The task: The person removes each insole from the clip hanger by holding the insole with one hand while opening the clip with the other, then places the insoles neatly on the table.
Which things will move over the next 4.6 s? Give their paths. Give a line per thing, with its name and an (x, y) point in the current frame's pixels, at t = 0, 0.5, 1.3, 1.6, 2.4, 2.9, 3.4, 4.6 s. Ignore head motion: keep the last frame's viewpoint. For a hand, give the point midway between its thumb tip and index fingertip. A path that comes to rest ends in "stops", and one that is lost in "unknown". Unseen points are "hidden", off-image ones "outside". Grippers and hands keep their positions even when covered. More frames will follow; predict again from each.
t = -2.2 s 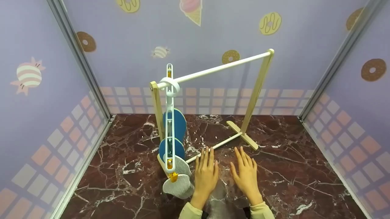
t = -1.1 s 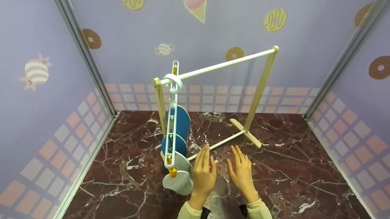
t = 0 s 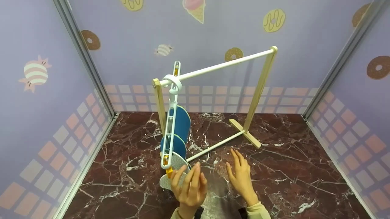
white insole: (166, 182) (166, 182) (166, 182) (166, 182) (166, 182) (166, 182) (166, 182) (194, 183)
left hand: (198, 167) (173, 169) (161, 164) (162, 165) (170, 165) (175, 164) (181, 163) (182, 163)
right hand: (227, 154) (226, 155) (215, 161) (210, 163) (202, 171) (199, 173) (197, 173) (195, 176)

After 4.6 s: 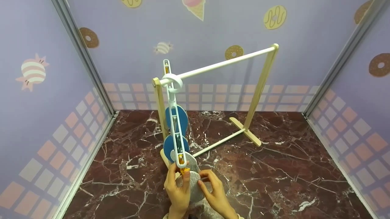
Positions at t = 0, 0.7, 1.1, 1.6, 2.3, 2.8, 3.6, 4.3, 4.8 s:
white insole: (195, 186) (195, 187) (194, 188) (193, 190) (195, 189) (195, 186) (198, 184) (206, 179) (212, 176)
left hand: (182, 162) (182, 163) (182, 164) (180, 164) (179, 164) (177, 164) (171, 167) (168, 166) (171, 164)
right hand: (195, 175) (195, 178) (195, 179) (195, 180) (200, 179) (202, 178) (208, 175) (215, 171) (220, 169)

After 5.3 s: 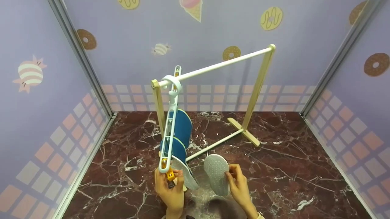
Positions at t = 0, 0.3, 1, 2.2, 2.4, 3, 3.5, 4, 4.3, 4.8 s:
white insole: (218, 175) (222, 173) (229, 170) (238, 166) (240, 164) (243, 163) (243, 164) (243, 166) (244, 167) (244, 169)
left hand: (174, 164) (175, 161) (173, 162) (167, 161) (168, 160) (166, 161) (163, 160) stops
right hand: (225, 167) (229, 166) (237, 161) (244, 157) (246, 154) stops

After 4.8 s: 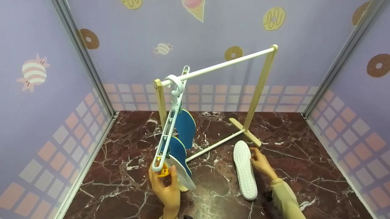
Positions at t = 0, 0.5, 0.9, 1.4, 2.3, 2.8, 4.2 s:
right hand: (248, 152) (248, 152) (249, 153) (249, 154) (249, 153) (247, 154) (239, 155)

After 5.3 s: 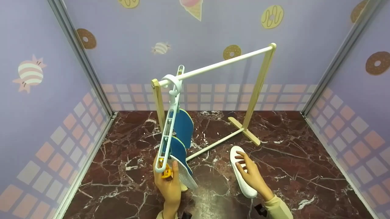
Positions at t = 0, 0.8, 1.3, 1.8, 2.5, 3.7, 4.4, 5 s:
left hand: (167, 156) (168, 155) (167, 155) (168, 154) (169, 154) (168, 150) stops
right hand: (234, 155) (230, 157) (228, 158) (225, 160) (218, 163) (201, 166) (195, 166) (191, 167)

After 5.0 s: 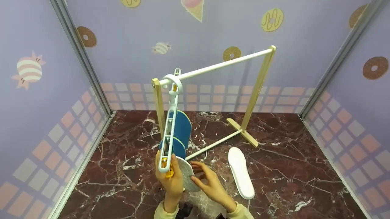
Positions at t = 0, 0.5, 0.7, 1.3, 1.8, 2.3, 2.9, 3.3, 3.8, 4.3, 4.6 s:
white insole: (187, 174) (187, 171) (187, 171) (187, 169) (187, 169) (190, 168) (193, 169) (196, 167) (198, 166) (205, 163) (209, 162)
left hand: (168, 148) (169, 147) (170, 148) (172, 145) stops
right hand: (189, 167) (188, 167) (189, 168) (190, 167) (190, 167) (193, 166) (197, 168) (201, 166) (204, 164) (210, 162) (214, 161)

